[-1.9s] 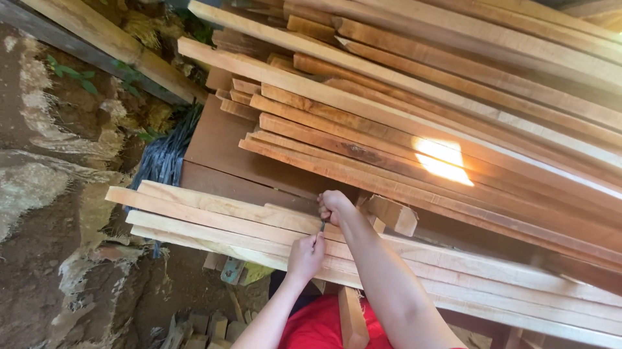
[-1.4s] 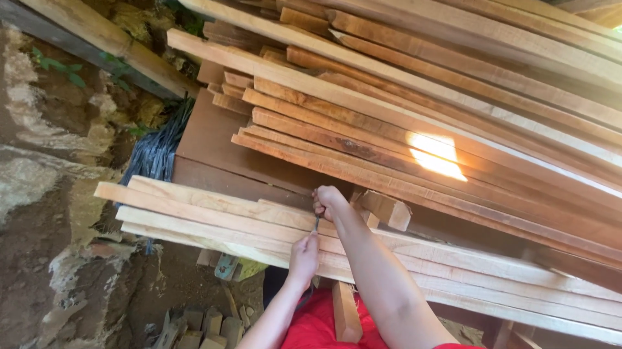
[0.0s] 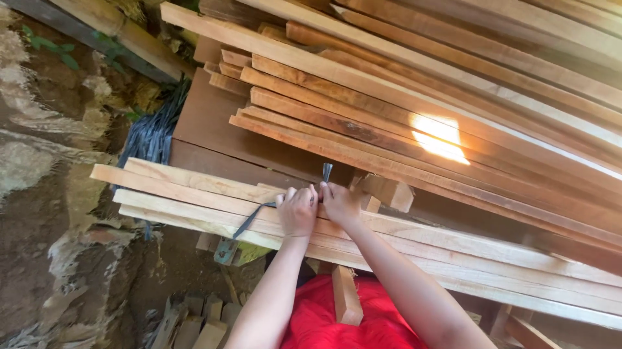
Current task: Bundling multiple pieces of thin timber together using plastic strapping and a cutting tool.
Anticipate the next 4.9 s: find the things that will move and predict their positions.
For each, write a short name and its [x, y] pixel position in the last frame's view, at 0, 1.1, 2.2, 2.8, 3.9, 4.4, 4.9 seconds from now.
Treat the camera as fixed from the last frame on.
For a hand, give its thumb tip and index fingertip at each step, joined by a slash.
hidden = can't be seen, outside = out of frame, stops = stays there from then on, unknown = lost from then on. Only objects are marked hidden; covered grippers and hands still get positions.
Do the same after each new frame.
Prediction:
bundle of pale timber strips: [389, 249] [392, 255] [388, 255] [387, 257] [395, 263] stops
dark plastic strap: [316, 197] [314, 210] [313, 213] [315, 215] [313, 211] stops
left hand: [312, 189]/[308, 203] [309, 222]/[315, 237] [307, 225]/[310, 240] [310, 222]/[311, 244] [309, 194]/[306, 193] [299, 205]/[303, 202] [313, 206]/[306, 203]
right hand: [323, 183]/[323, 197] [324, 177]/[318, 189] [316, 175]/[312, 188] [309, 182]/[309, 193] [304, 204]/[307, 207] [310, 203]/[309, 207] [311, 200]/[315, 206]

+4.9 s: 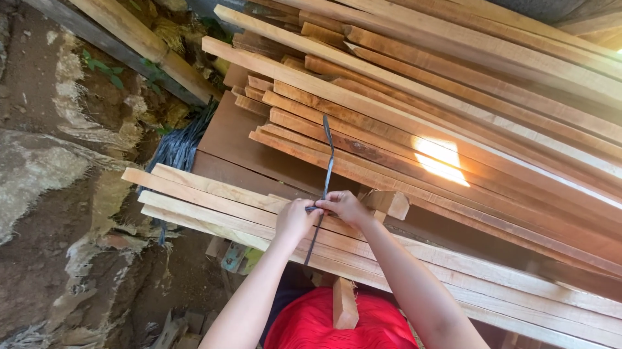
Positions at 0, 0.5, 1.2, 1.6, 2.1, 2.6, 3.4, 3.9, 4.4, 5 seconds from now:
left hand: [320, 208]/[313, 205] [317, 205]/[314, 205] [320, 207]/[316, 207] [315, 205]/[313, 205] [306, 197]/[305, 196] [322, 181]/[319, 185] [314, 182]/[313, 189] [324, 189]/[320, 190] [323, 204]/[322, 205] [321, 203]/[318, 207]
right hand: [318, 203]/[322, 209] [321, 206]/[323, 202] [320, 216]/[322, 210] [322, 208]/[336, 211] [326, 224]/[333, 227] [329, 208]/[329, 213] [329, 221]/[328, 231] [327, 193]/[323, 199] [331, 181]/[327, 189] [325, 175]/[320, 184]

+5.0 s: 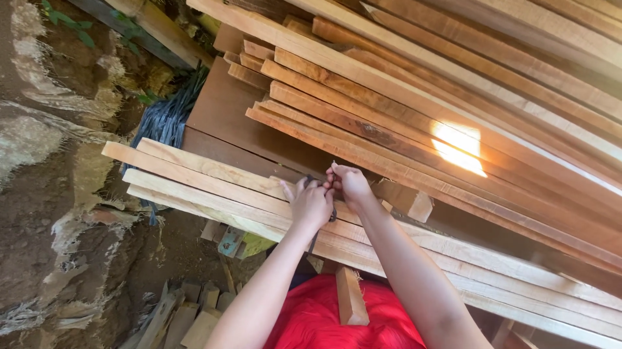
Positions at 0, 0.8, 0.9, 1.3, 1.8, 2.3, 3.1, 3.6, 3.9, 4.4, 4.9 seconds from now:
left hand: [330, 193]/[326, 197] [328, 199]/[323, 193] [303, 209]/[278, 189] [292, 220]/[301, 218] [287, 220]/[296, 222] [330, 192]/[329, 195] [329, 203]/[326, 204] [290, 226]/[287, 228] [293, 223]/[298, 220] [290, 223]/[294, 220] [287, 221]/[293, 216]
right hand: [335, 163]/[330, 172] [336, 162]/[327, 171] [333, 169]/[334, 176] [311, 217]/[336, 211] [321, 188]/[327, 178] [340, 166]/[334, 177] [333, 168]/[329, 178] [307, 213]/[329, 205] [308, 216]/[326, 207] [308, 214]/[328, 204] [307, 198]/[334, 205]

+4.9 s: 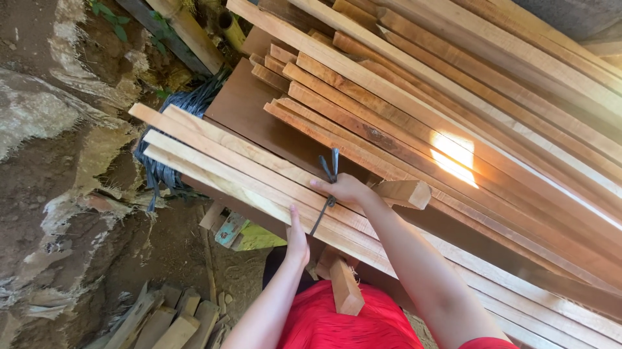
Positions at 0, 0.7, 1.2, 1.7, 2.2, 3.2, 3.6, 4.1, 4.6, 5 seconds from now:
bundle of pale timber strips: [400, 250] [397, 235] [403, 235] [403, 235] [403, 235] [398, 253] [401, 247] [401, 246] [413, 257] [426, 264]
dark plastic strap: hidden hidden hidden hidden [203, 180] [331, 215] [343, 229] [347, 224] [346, 227] [428, 254]
left hand: [291, 207]/[295, 208] [299, 199]/[281, 178] [233, 204]/[232, 194] [159, 177]/[163, 168] [174, 178]/[176, 166] [253, 215]/[255, 196] [305, 231]/[299, 194] [300, 224]/[301, 191] [304, 229]/[297, 191] [398, 235]/[387, 202]
right hand: [313, 186]/[337, 198] [309, 197]/[318, 169] [222, 211]/[226, 197] [188, 168]/[202, 167] [206, 172]/[209, 174] [353, 230]/[364, 239] [379, 267]/[384, 255] [370, 259]/[384, 251] [368, 255]/[381, 251] [436, 298]/[429, 298]

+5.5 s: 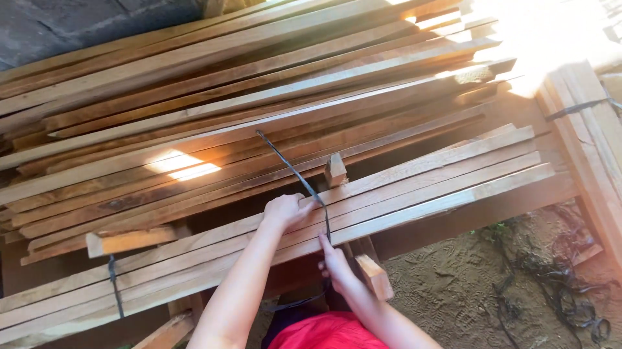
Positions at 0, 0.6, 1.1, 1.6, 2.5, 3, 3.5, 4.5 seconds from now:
bundle of pale timber strips: [253, 244] [268, 248] [263, 246] [258, 246] [258, 246] [249, 241] [247, 244] [249, 251]
dark plastic strap: [323, 204] [338, 212] [346, 217] [343, 213] [343, 218] [335, 213] [330, 214] [291, 242]
left hand: [317, 203]/[304, 202] [322, 212]/[304, 209] [326, 230]/[308, 195] [308, 259]/[306, 205] [302, 192]/[292, 211] [313, 243]/[297, 202] [302, 255]/[298, 211] [302, 224]/[276, 198]
right hand: [320, 235]/[318, 253] [323, 234]/[315, 248] [325, 232]/[319, 250] [323, 227]/[319, 243] [322, 230]/[314, 246] [320, 225]/[313, 241] [321, 221]/[316, 239] [291, 255]/[292, 251]

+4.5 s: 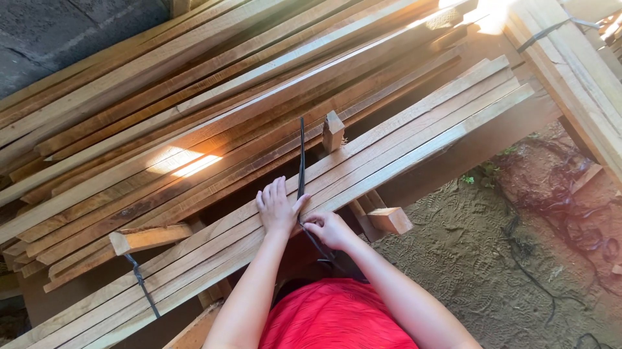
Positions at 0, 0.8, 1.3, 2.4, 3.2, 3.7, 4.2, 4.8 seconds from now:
dark plastic strap: [301, 215] [295, 205] [334, 249] [339, 243] [293, 162] [287, 162] [304, 185] [313, 185]
left hand: [309, 197]/[279, 177] [300, 191]/[280, 177] [297, 189]/[284, 177] [273, 171]/[271, 176] [296, 161]/[299, 164] [280, 133]/[288, 132] [285, 151]/[293, 151] [287, 148]/[294, 146]
right hand: [304, 227]/[304, 224] [294, 218]/[296, 227] [365, 262]/[364, 260] [343, 245]/[339, 246] [328, 242]/[333, 235] [322, 238]/[328, 240] [318, 193]/[302, 193] [311, 193]/[307, 189]

